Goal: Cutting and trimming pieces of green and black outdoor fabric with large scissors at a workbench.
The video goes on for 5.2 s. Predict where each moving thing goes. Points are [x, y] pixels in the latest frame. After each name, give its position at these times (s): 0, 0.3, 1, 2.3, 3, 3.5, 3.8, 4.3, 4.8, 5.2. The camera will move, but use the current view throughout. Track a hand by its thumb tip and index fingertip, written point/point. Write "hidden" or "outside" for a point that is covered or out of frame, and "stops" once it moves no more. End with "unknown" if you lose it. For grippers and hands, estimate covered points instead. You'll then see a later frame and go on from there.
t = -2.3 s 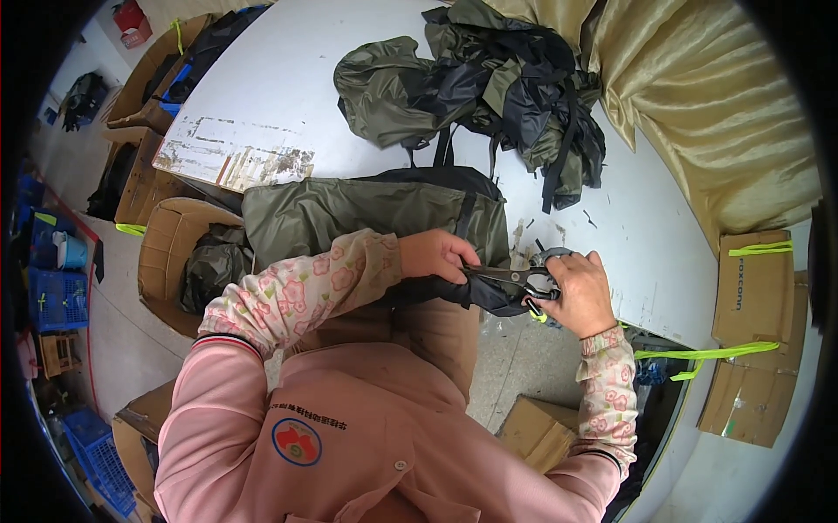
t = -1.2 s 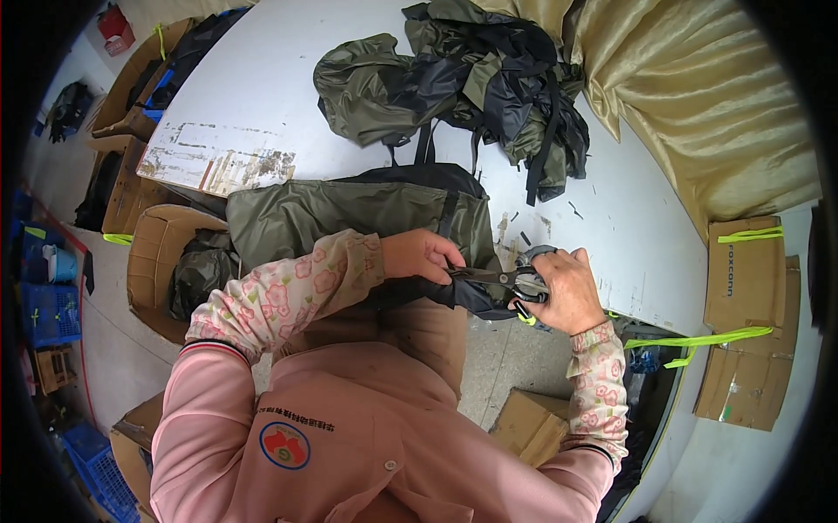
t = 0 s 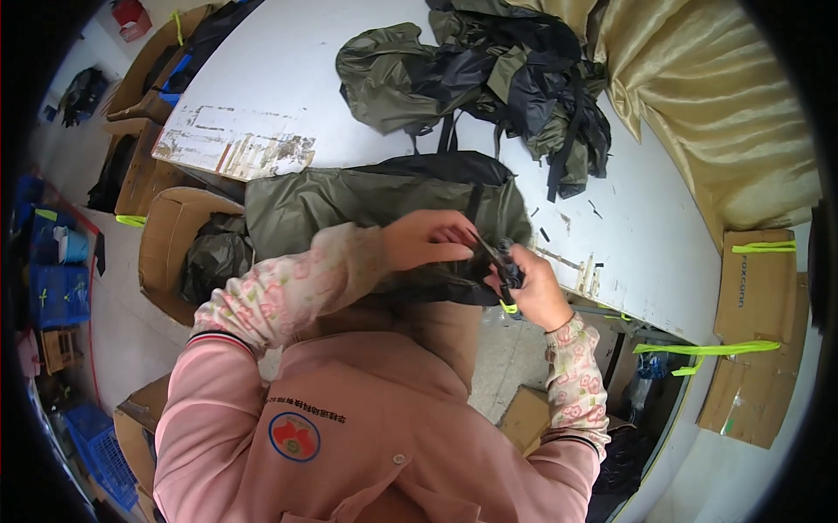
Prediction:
large scissors with neon tape: [499, 263] [530, 280] [498, 287] [526, 266] [408, 252] [413, 255] [452, 251] [513, 291] [526, 410] [659, 330]
green and black fabric piece: [393, 216] [392, 234] [385, 228] [400, 232] [366, 222] [372, 223] [369, 223] [425, 248] [453, 331] [514, 273]
left hand: [460, 264]/[468, 249] [349, 286]/[346, 272] [328, 292]/[333, 281] [344, 269]/[347, 267] [354, 271]/[356, 264] [353, 272]/[353, 267] [344, 263]/[345, 256] [428, 337]/[445, 322] [500, 288]/[511, 307] [411, 158]/[403, 147]
right hand: [499, 280]/[507, 267] [510, 293]/[520, 280] [499, 297]/[508, 289] [512, 280]/[531, 274] [432, 275]/[445, 243] [437, 277]/[456, 253] [439, 281]/[468, 264] [451, 326]/[461, 312] [490, 430]/[512, 404] [613, 346]/[625, 337]

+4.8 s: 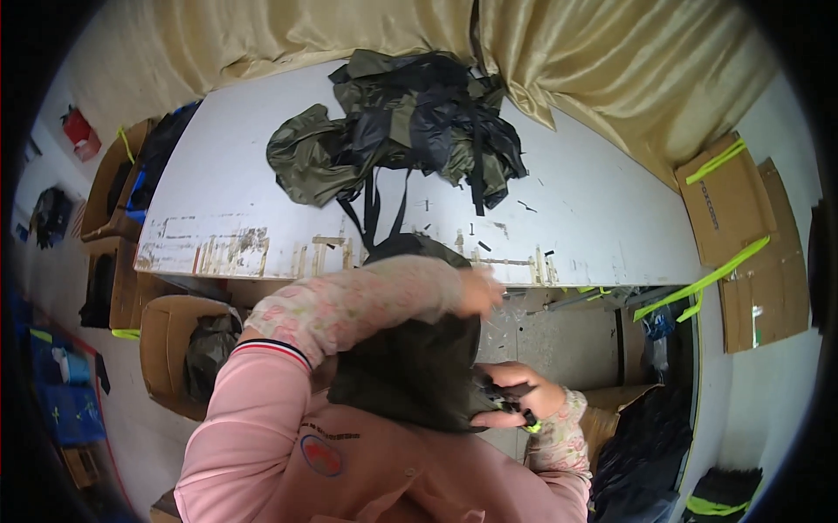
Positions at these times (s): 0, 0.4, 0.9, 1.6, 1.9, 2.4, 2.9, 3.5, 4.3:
large scissors with neon tape: [504, 395] [610, 279] [522, 251] [499, 267] [450, 258] [407, 273] [395, 277] [397, 279] [381, 275]
green and black fabric piece: [412, 346] [433, 281] [377, 299] [378, 317] [366, 322] [370, 327] stops
left hand: [461, 307]/[477, 320] [329, 219]/[323, 213] [301, 250]/[319, 237] [324, 282]/[328, 268] [328, 292]/[338, 279] [330, 296]/[341, 287] [326, 295]/[336, 285] stops
right hand: [478, 423]/[488, 395] [571, 313]/[581, 300] [504, 283]/[510, 273] [487, 291]/[493, 279] [433, 281]/[440, 257] [405, 304]/[409, 281] [415, 301]/[420, 264] [414, 300]/[426, 273] [397, 295]/[404, 263]

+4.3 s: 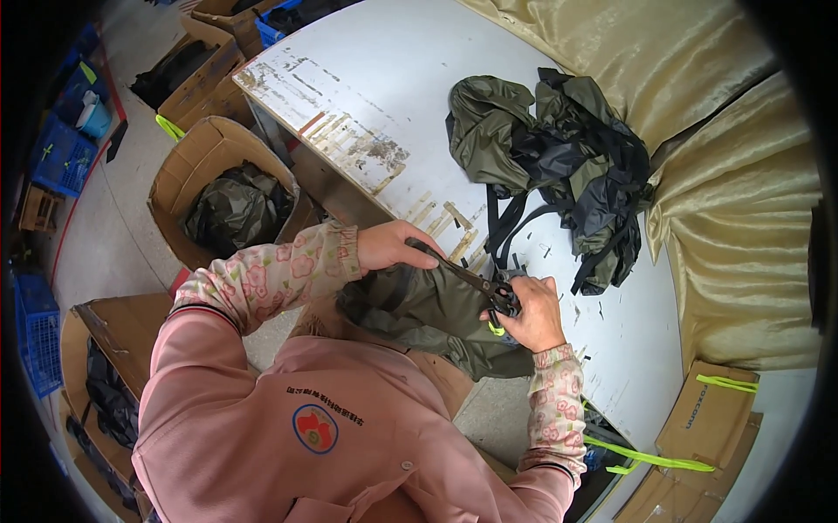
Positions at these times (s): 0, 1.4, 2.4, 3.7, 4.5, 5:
large scissors with neon tape: [487, 288] [487, 283] [499, 278] [548, 390] [542, 342] [539, 328]
green and black fabric piece: [432, 316] [432, 319] [429, 314] [244, 190] stops
green and black fabric piece: [492, 131] [492, 131] [492, 131] [479, 282] [469, 283] [461, 277]
left hand: [434, 268]/[443, 262] [445, 278]/[452, 269] [430, 273]/[441, 262] [465, 213]/[469, 197] [431, 229]/[439, 221] [418, 214]/[420, 206]
right hand: [488, 316]/[515, 295] [490, 313]/[520, 294] [493, 306]/[520, 298] [539, 374]/[547, 379] [535, 351]/[547, 343] [524, 330]/[535, 325]

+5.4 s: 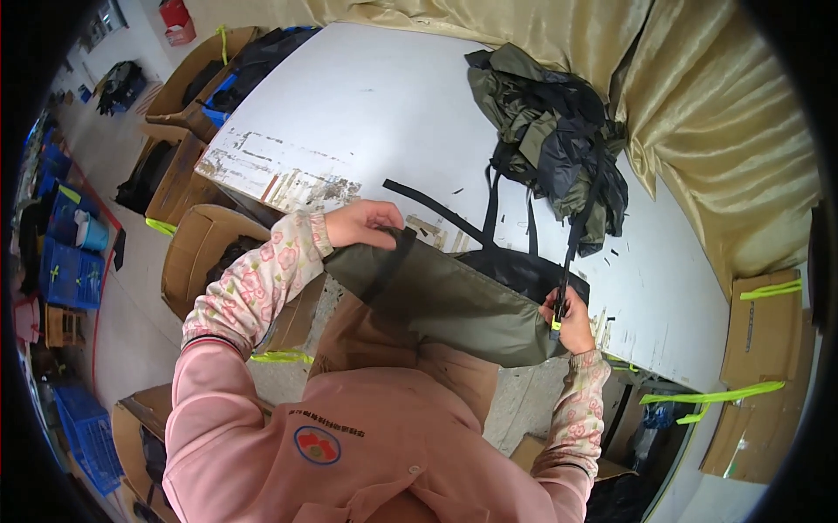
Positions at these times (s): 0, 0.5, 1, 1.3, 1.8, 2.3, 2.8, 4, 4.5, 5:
large scissors with neon tape: [560, 298] [464, 266] [454, 265] [458, 267] [548, 299] [554, 316] [605, 259] [582, 304] [584, 310] [543, 312]
green and black fabric piece: [458, 294] [430, 302] [425, 303] [424, 306] [432, 285] [440, 289] [484, 258] [453, 245] [457, 249] [447, 251]
left hand: [392, 245]/[400, 233] [400, 265]/[411, 251] [404, 269]/[418, 255] [403, 271]/[417, 259] [360, 220]/[369, 211] [485, 313]/[499, 291] [400, 171]/[411, 158] [482, 331]/[498, 314] [489, 307]/[490, 306] [488, 317]/[494, 310]
right hand: [542, 310]/[551, 301] [478, 299]/[498, 272] [467, 299]/[489, 273] [474, 297]/[494, 277] [537, 315]/[542, 305] [539, 332]/[546, 321] [591, 268]/[604, 265] [571, 308]/[581, 304] [574, 319]/[580, 306] [520, 328]/[543, 318]

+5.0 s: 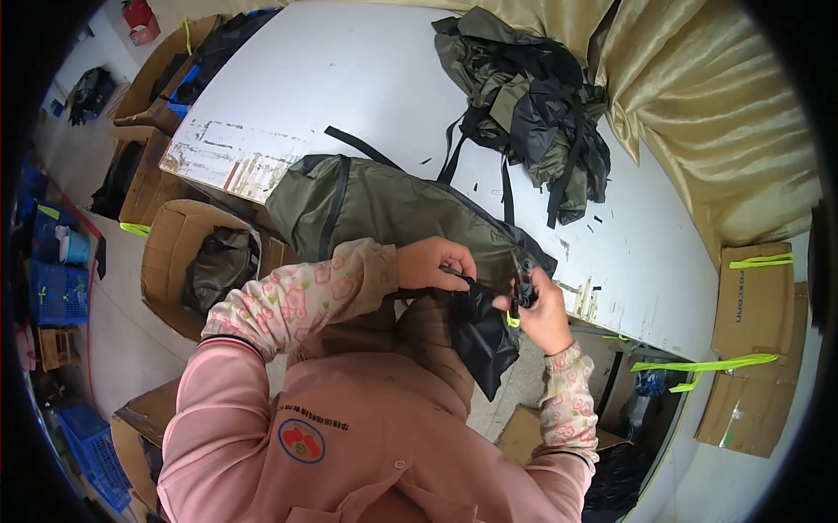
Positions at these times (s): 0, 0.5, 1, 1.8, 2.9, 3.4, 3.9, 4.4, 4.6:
large scissors with neon tape: [522, 284] [510, 292] [514, 291] [508, 289] [443, 257] [426, 260] [426, 263] [522, 174] [553, 123]
green and black fabric piece: [412, 225] [410, 226] [412, 225] [410, 233] [420, 237] [418, 232] [418, 235] [316, 255] [164, 245]
left hand: [463, 292]/[469, 284] [467, 289]/[473, 281] [470, 287]/[472, 280] [413, 257]/[413, 240] [357, 274]/[372, 261] [362, 275]/[377, 262] [363, 280]/[380, 267] [126, 230]/[133, 213] [53, 278]/[50, 267]
right hand: [498, 302]/[522, 290] [513, 326]/[545, 295] [524, 321]/[549, 297] [486, 294]/[499, 286] [468, 280]/[475, 245] [440, 291]/[457, 249] [447, 285]/[462, 257] [512, 188]/[524, 178] [540, 130]/[558, 132]

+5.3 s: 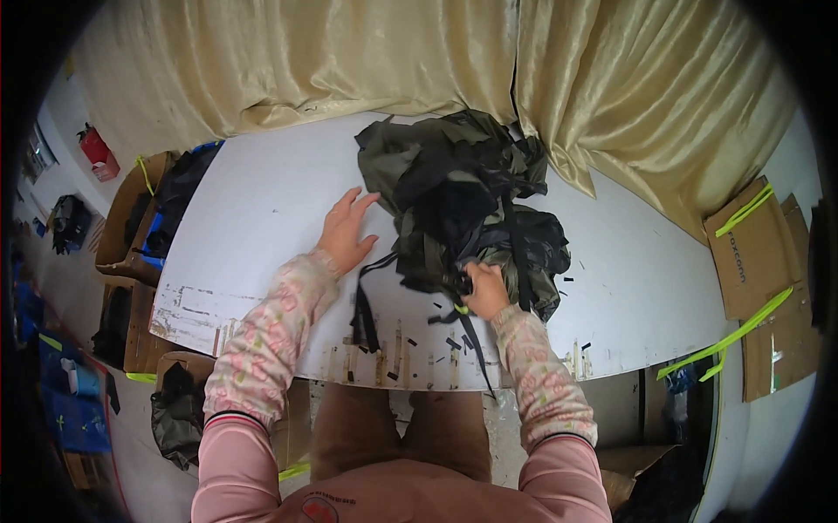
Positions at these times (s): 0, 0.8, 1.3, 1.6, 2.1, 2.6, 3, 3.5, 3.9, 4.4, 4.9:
large scissors with neon tape: [462, 281] [530, 351] [557, 413] [487, 376] [539, 368] [533, 360] [399, 382] [392, 383] [393, 384] [393, 390] [430, 381]
green and black fabric piece: [478, 242] [441, 284] [403, 421] [396, 415] [403, 434] [389, 442] [370, 453] [365, 455] [364, 464] [363, 464] [354, 465]
left hand: [373, 239]/[376, 202] [383, 265]/[379, 267] [312, 415]/[307, 403] [323, 360]/[326, 343] [309, 365]/[308, 359] [327, 396]/[326, 385] [338, 396]/[334, 388] [347, 397]/[344, 387] [347, 405]/[346, 391] [351, 405]/[350, 393] [339, 393]/[337, 380]
right hand: [467, 297]/[466, 275] [512, 361]/[525, 348] [537, 426]/[542, 415] [483, 386]/[492, 378] [520, 380]/[529, 373] [525, 370]/[533, 366] [419, 409]/[435, 381] [417, 405]/[427, 381] [423, 401]/[429, 383] [414, 417]/[431, 390] [438, 400]/[446, 384]

